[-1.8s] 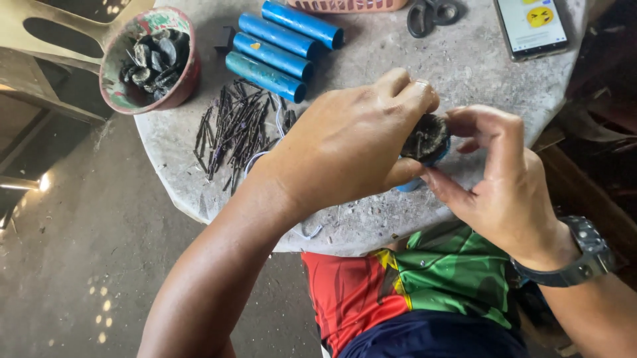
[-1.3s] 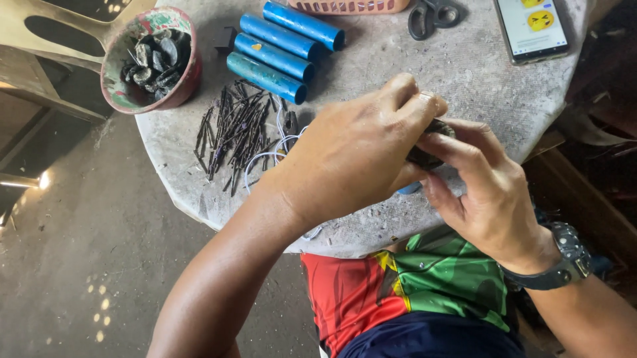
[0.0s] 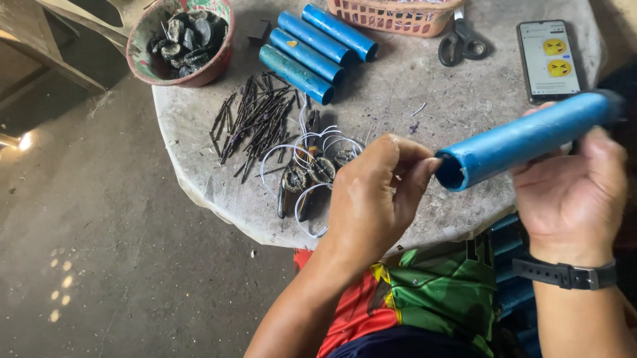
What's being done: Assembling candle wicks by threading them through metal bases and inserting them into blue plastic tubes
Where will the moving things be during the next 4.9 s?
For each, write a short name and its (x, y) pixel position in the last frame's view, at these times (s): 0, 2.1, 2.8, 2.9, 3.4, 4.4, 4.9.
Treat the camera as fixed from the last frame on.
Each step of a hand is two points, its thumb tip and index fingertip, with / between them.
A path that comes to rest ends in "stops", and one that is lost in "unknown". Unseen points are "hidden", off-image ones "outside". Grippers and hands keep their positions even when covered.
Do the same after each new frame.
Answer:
blue plastic tube: (523, 141) (442, 198) (463, 183) (460, 184) (453, 188) (458, 186) (456, 182)
dark round metal base with white wick: (609, 106) (386, 208) hidden hidden hidden hidden hidden
left hand: (433, 164)/(424, 163) (238, 158)/(240, 157) (442, 196)/(446, 180) (447, 196)/(449, 187) (457, 204)/(445, 198) (456, 199)/(459, 203) (463, 189)/(448, 178)
right hand: (594, 132)/(568, 106) (496, 191)/(490, 182) (488, 166)/(480, 172) (490, 168)/(478, 174) (479, 171)/(483, 175) (480, 170)/(486, 179) (483, 165)/(481, 171)

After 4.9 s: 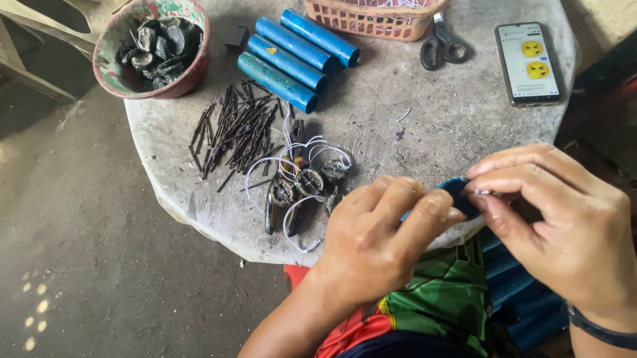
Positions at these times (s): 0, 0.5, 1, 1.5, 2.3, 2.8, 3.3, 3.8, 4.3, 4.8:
blue plastic tube: (450, 200) (449, 188) (462, 188) (469, 201) (459, 191) (454, 184) (461, 183) (467, 185) (464, 178) (469, 187)
thin dark stick: (447, 199) (441, 187) (447, 195) (447, 207) (461, 210) (465, 192) (476, 191) (484, 197) (480, 203) (481, 209)
left hand: (460, 213)/(443, 200) (446, 196)/(435, 173) (449, 201)/(442, 176) (438, 205)/(424, 228) (460, 237)/(463, 268) (469, 234)/(462, 250) (474, 230)/(462, 249) (489, 241)/(451, 204) (486, 242)/(464, 129) (492, 234)/(476, 157)
right hand: (477, 183)/(475, 189) (456, 203)/(457, 196) (476, 229)/(475, 208) (484, 227)/(479, 219) (469, 218)/(484, 190) (474, 205)/(479, 166) (488, 200)/(498, 154) (510, 190)/(496, 160) (497, 180)/(483, 175) (497, 206)/(493, 199)

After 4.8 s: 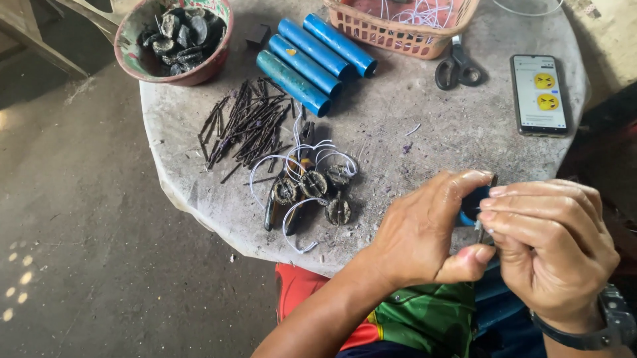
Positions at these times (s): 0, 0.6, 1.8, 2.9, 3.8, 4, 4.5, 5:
blue plastic tube: (474, 205) (480, 204) (481, 202) (461, 195) (457, 215) (454, 218) (440, 223) (444, 222)
dark round metal base with white wick: hidden (472, 176) (470, 160) (449, 212) (475, 204) (470, 212) (457, 213) (461, 209)
thin dark stick: (484, 227) (493, 211) (500, 228) hidden hidden hidden hidden hidden
left hand: (492, 251)/(484, 178) (484, 252)/(468, 223) (482, 261)/(464, 259) (445, 240)/(450, 182) (450, 236)/(461, 185) (444, 235)/(455, 189) (435, 237)/(431, 193) (425, 212)/(436, 191)
right hand: (500, 225)/(496, 219) (473, 240)/(492, 192) (475, 260)/(504, 201) (479, 209)/(453, 228) (482, 232)/(458, 177) (477, 242)/(455, 185) (452, 246)/(444, 191) (460, 239)/(452, 185)

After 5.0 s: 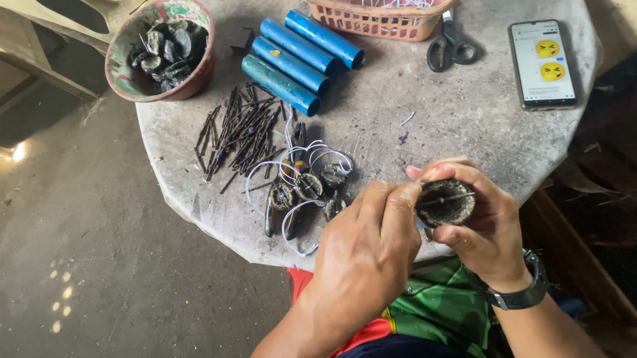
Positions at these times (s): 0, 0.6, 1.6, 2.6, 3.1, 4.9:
blue plastic tube: (428, 219) (426, 209) (420, 220) (434, 212) (440, 216) outside
dark round metal base with white wick: (445, 203) (446, 200) (442, 201) (448, 198) (457, 197) outside
left hand: (407, 210)/(417, 187) (416, 218)/(409, 196) (400, 209)/(408, 178) (423, 217)/(411, 200) (422, 213)/(417, 204) unknown
right hand: (446, 235)/(436, 177) (435, 224)/(437, 176) (437, 233)/(438, 173) (446, 227)/(436, 172) (454, 231)/(449, 168) outside

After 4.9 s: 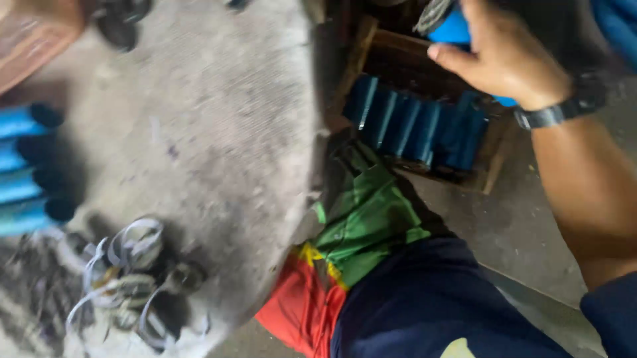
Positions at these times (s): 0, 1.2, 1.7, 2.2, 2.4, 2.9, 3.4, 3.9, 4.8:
blue plastic tube: (468, 45) (389, 146) hidden hidden hidden hidden hidden hidden hidden
blue plastic tube with greenish stains: (32, 216) (32, 216) (32, 216) (32, 216) (32, 216) (3, 218) (58, 230) (147, 250) outside
dark round metal base with white wick: (184, 278) (184, 278) (184, 278) (184, 278) (184, 278) (184, 278) (184, 278) (127, 295) hidden
right hand: (432, 60)/(441, 6) (386, 166)/(359, 153) unknown

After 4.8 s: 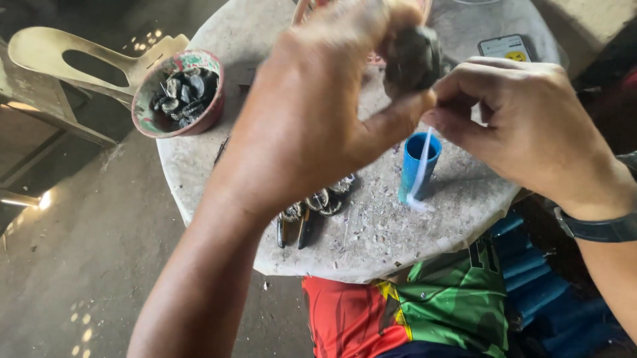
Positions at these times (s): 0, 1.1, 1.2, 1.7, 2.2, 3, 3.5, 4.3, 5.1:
blue plastic tube with greenish stains: (419, 169) (415, 181) (413, 181) (412, 175) (397, 183) (408, 178) (415, 179) (410, 182) (513, 118)
dark round metal base with white wick: (412, 62) (416, 93) (407, 94) (383, 93) (420, 128) (434, 116) (442, 138) (432, 142) (536, 69)
left hand: (418, 99)/(421, 49) (402, 141)/(369, 110) (402, 135)/(367, 102) (391, 128)/(375, 61) (424, 164)/(416, 96) (436, 142)/(424, 97) (434, 158)/(431, 117) (423, 161)/(435, 127) (454, 180)/(453, 157)
right hand: (424, 115)/(447, 115) (449, 143)/(459, 138) (445, 147)/(450, 139) (434, 171)/(452, 156) (453, 131)/(458, 116) (445, 148)/(448, 131) (442, 172)/(458, 110) (427, 172)/(439, 131) (542, 86)/(510, 69)

